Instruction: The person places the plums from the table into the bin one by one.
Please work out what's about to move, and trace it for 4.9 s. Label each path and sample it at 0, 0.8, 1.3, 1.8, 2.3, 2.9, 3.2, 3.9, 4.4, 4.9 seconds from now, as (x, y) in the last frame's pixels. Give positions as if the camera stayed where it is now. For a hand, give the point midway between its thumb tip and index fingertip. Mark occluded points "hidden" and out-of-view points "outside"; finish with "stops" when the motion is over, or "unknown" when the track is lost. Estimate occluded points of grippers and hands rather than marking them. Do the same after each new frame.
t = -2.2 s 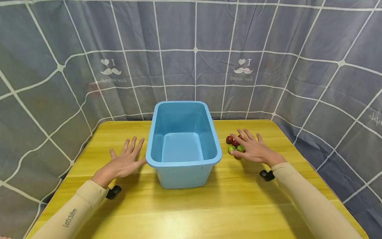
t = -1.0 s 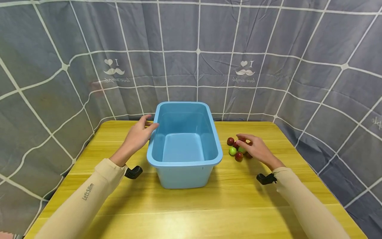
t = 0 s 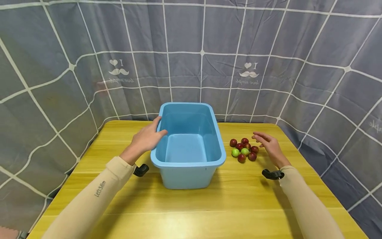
dark red plum: (254, 149) (254, 149) (254, 149) (254, 149) (254, 149) (254, 149) (254, 151) (254, 149) (254, 145) (250, 136)
right hand: (253, 134) (255, 142) (254, 145) (254, 146) (253, 147) (253, 148) (253, 149) (254, 148) (254, 144) (249, 136)

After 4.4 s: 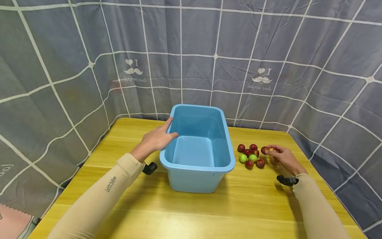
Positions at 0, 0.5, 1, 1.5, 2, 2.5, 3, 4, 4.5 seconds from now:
dark red plum: (264, 151) (260, 142) (252, 131) (239, 120) (227, 112) (219, 111) (207, 113) (201, 122) (204, 153)
right hand: (264, 150) (260, 141) (251, 130) (238, 119) (225, 112) (215, 110) (203, 112) (198, 121) (202, 118)

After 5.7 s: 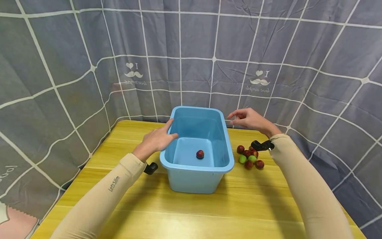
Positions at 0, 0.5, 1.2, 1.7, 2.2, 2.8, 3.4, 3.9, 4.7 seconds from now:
right hand: (228, 121) (240, 127) (251, 137) (257, 145) (261, 153) (263, 161) (262, 164) stops

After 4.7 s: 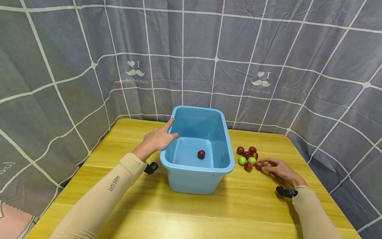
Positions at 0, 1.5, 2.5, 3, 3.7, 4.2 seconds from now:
dark red plum: (260, 166) (261, 162) (258, 150) (255, 141) (247, 129) (238, 122)
right hand: (260, 165) (261, 162) (257, 150) (256, 142) (247, 129) (239, 122)

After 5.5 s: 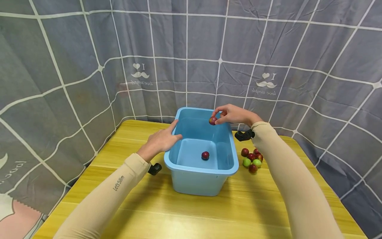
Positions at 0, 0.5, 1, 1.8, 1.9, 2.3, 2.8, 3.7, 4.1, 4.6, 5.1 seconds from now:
dark red plum: (213, 121) (204, 123) (201, 126) (199, 147) stops
right hand: (211, 120) (202, 122) (200, 127) (204, 125) (206, 125) (216, 127) (230, 130) (253, 135) (258, 139) (261, 144) (262, 149)

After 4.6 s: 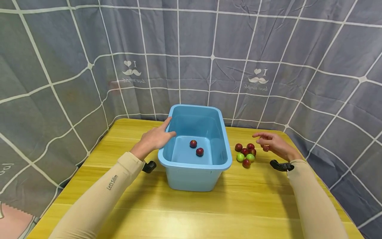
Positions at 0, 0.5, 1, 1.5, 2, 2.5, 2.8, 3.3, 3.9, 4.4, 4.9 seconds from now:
red and yellow plum: (253, 152) (253, 152) (253, 152) (253, 152) (253, 152) (253, 152) (252, 152) (252, 152) (253, 152) (252, 150) (253, 144)
right hand: (254, 139) (255, 144) (255, 148) (254, 150) (253, 151) (253, 152) (253, 152) (253, 152) (254, 151) (253, 149) (253, 144)

